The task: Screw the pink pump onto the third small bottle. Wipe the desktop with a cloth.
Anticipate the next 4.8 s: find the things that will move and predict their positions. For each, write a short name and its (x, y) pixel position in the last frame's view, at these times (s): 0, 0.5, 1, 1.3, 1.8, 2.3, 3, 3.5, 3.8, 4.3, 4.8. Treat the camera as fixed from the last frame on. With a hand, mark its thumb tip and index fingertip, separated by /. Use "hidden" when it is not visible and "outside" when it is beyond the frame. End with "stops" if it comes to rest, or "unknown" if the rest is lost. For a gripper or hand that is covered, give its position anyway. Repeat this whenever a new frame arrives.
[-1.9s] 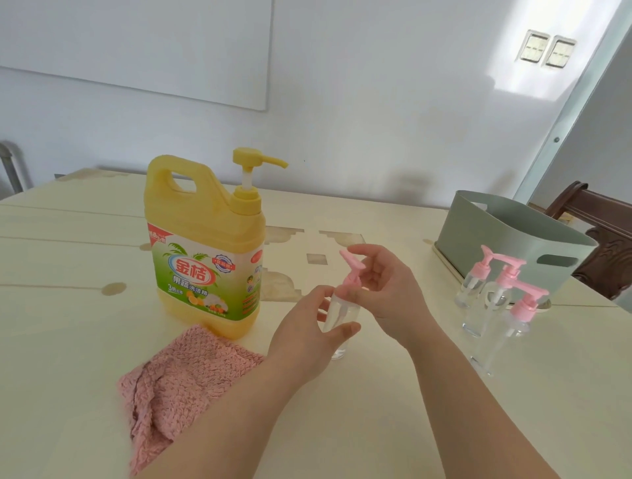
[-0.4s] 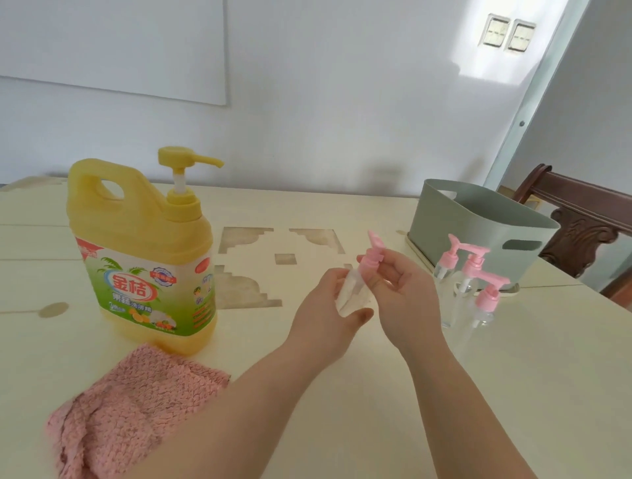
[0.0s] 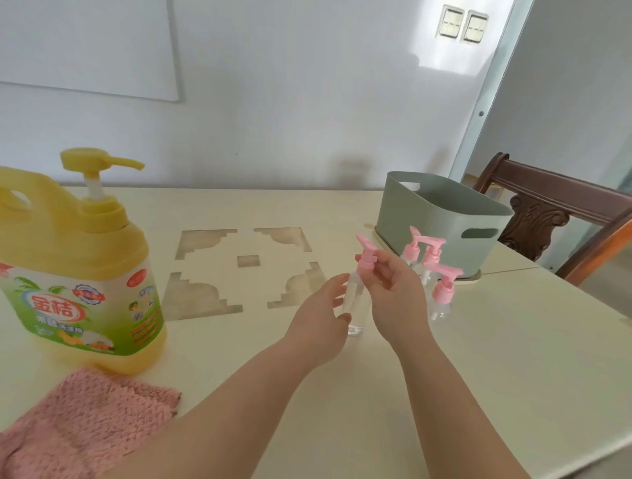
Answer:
yellow detergent jug: (74, 277) (74, 277) (74, 277) (77, 279) (120, 233) (155, 208) (147, 208) stops
pink cloth: (84, 425) (84, 425) (84, 425) (84, 425) (84, 425) (84, 425) (84, 425) outside outside (247, 387) (208, 345)
left hand: (344, 312)/(354, 274) (301, 293)/(316, 278) (38, 339)/(43, 337) (28, 322)/outside (94, 269)/(76, 228) (139, 230)/(111, 206) (91, 267)/(68, 232) (75, 314)/(84, 283) (73, 325)/(94, 299) (134, 367)/(150, 335) (136, 348)/(150, 311)
right hand: (361, 258)/(356, 255) (353, 260)/(367, 215) (127, 318)/(161, 266) (67, 345)/(147, 270) (142, 277)/(161, 239) (174, 236)/(186, 212) (134, 288)/(146, 256) (74, 402)/(80, 407) outside/(28, 412) (231, 377)/(243, 334) (170, 367)/(180, 325)

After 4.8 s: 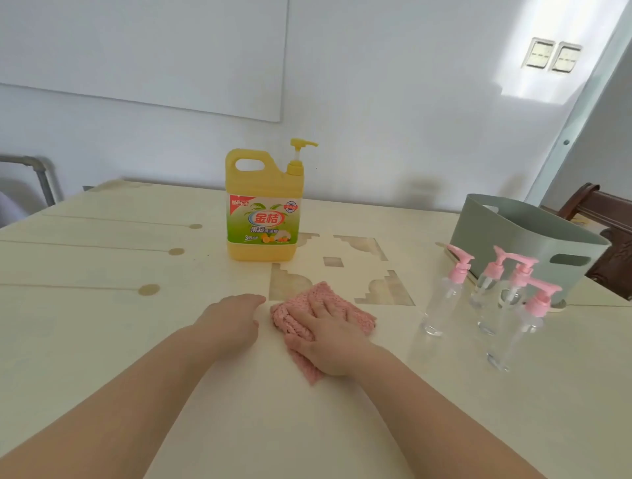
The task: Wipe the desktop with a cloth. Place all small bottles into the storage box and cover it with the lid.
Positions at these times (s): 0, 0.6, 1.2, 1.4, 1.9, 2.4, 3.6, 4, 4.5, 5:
pink cloth: (316, 321) (337, 263) (336, 264) (331, 263) (327, 264) (315, 261) (327, 259) stops
green storage box: (528, 243) (528, 243) (528, 243) (528, 243) (528, 243) (528, 243) (528, 243) (528, 243) (528, 243) (469, 238)
left hand: (256, 316)/(264, 290) (283, 290)/(287, 274) (285, 291)/(288, 272) (284, 290)/(287, 273) (287, 292)/(288, 273) (286, 293)/(288, 273) (456, 343)/(456, 329) (527, 253)/(536, 263) (503, 215)/(503, 213) (448, 207)/(447, 197)
right hand: (286, 334)/(288, 304) (305, 255)/(315, 245) (304, 243)/(304, 240) (318, 252)/(308, 234) (352, 250)/(364, 233) (319, 235)/(315, 230) (495, 353)/(483, 332) (598, 326)/(573, 307) (534, 252)/(563, 227) (500, 229)/(524, 235)

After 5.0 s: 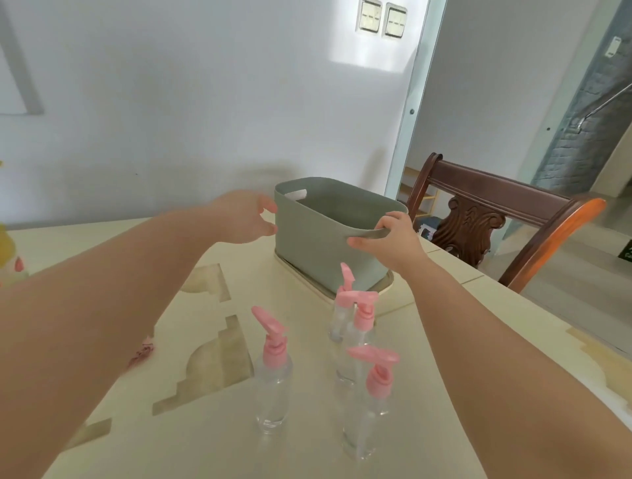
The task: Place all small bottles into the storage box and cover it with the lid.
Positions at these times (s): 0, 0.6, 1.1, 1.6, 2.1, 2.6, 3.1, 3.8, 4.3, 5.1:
green storage box: (334, 235) (238, 251) (220, 263) (206, 291) (207, 292) (200, 277) (72, 321) outside outside hidden
beige box lid: (321, 288) (233, 316) (205, 343) (180, 404) (150, 421) (149, 463) stops
clear bottle with pink pump: (273, 375) (273, 375) (273, 375) (273, 375) (273, 375) (273, 375) (273, 375) (273, 375) (273, 375) (223, 299)
left hand: (277, 223)/(278, 207) (199, 237)/(207, 228) (173, 248)/(187, 250) (179, 289)/(166, 299) (158, 283)/(166, 280) (45, 266)/(32, 228) outside unknown
right hand: (348, 237)/(374, 238) (291, 222)/(290, 215) (289, 232)/(287, 231) (294, 242)/(260, 236) (297, 240)/(276, 227) (295, 231)/(278, 213) (221, 252)/(207, 220) (135, 417)/(136, 346) (244, 327)/(209, 318) (187, 272)/(195, 273)

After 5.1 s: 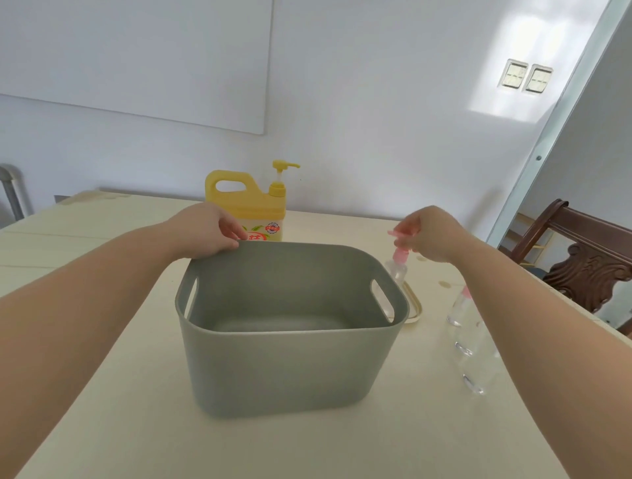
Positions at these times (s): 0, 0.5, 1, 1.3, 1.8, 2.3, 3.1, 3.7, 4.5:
clear bottle with pink pump: (397, 265) (335, 210) (261, 267) (242, 289) (250, 306) (345, 321) stops
clear bottle with pink pump: (472, 334) (472, 334) (472, 334) (472, 334) (472, 334) (478, 323) (490, 303) (477, 277) (385, 276)
left hand: (239, 241)/(250, 238) (235, 240)/(246, 239) (236, 241)/(247, 238) (245, 248)/(251, 246) (242, 248)/(251, 243) (256, 249)/(261, 247) (320, 250)/(324, 251) stops
right hand: (394, 240)/(396, 242) (353, 161)/(348, 153) (255, 222)/(261, 219) (241, 249)/(244, 242) (253, 274)/(251, 264) (302, 225)/(303, 228) (479, 279)/(475, 273) (496, 252)/(483, 244) (390, 229)/(389, 225)

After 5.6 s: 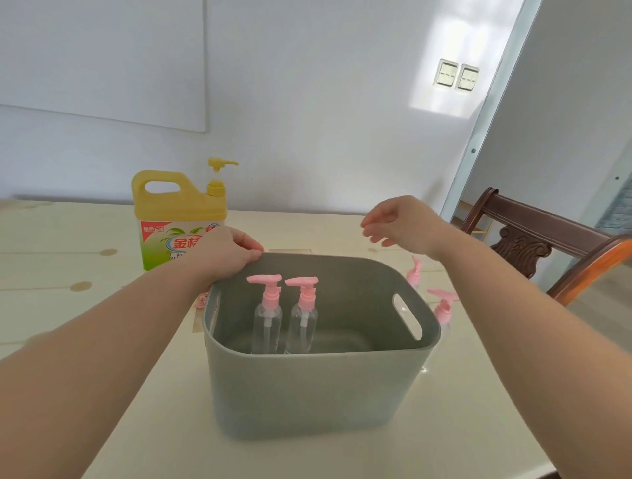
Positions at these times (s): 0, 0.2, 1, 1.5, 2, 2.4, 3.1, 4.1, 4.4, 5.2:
clear bottle with pink pump: (441, 314) (441, 314) (443, 306) (419, 228) (359, 301) (347, 313) (348, 318) stops
shorter clear bottle with pink pump: (414, 274) (414, 274) (414, 274) (414, 274) hidden hidden hidden (418, 271) (420, 242) (383, 311)
left hand: (261, 248)/(266, 248) (264, 247)/(269, 249) (273, 251)/(277, 252) (273, 251)/(277, 252) (272, 249)/(277, 251) (272, 250)/(277, 250) (272, 250)/(277, 251) (277, 247)/(284, 249) stops
right hand: (367, 230)/(364, 230) (410, 237)/(404, 238) (439, 304)/(427, 295) (439, 181)/(428, 181) (356, 251)/(356, 253) (341, 272)/(341, 273) (368, 256)/(360, 256) (426, 271)/(414, 270) (443, 214)/(424, 208) (377, 282)/(376, 280)

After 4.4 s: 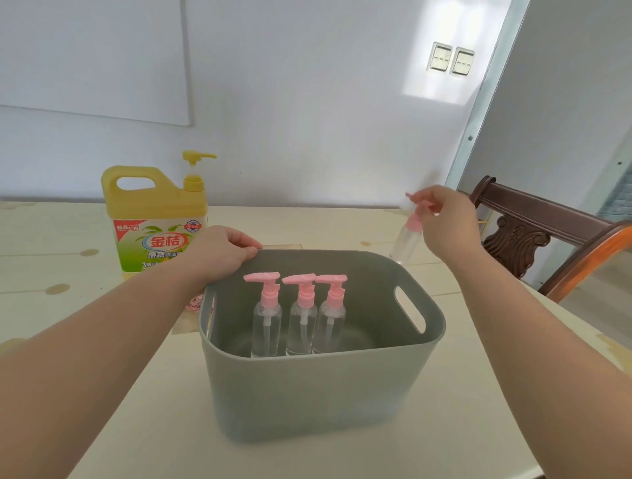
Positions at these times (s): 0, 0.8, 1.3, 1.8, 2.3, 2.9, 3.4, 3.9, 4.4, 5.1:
beige box lid: hidden hidden hidden hidden hidden (289, 253) (289, 253) (290, 263) (296, 249) (309, 213)
shorter clear bottle with pink pump: (408, 234) (368, 308) (358, 321) stops
left hand: (256, 245)/(264, 246) (257, 246)/(264, 246) (257, 246)/(264, 246) (233, 226)/(241, 244) (243, 233)/(245, 255) (264, 206)/(265, 210) (285, 233)/(281, 234) (279, 259)/(278, 247) (285, 236)/(287, 235) (291, 193)/(296, 186)
right hand: (431, 204)/(411, 198) (361, 278)/(359, 276) (361, 299)/(350, 296) (392, 225)/(384, 228) (372, 263)/(363, 265) (342, 214)/(334, 213) (320, 237)/(316, 238) (321, 257)/(319, 251) (329, 243)/(324, 241) (357, 198)/(354, 197)

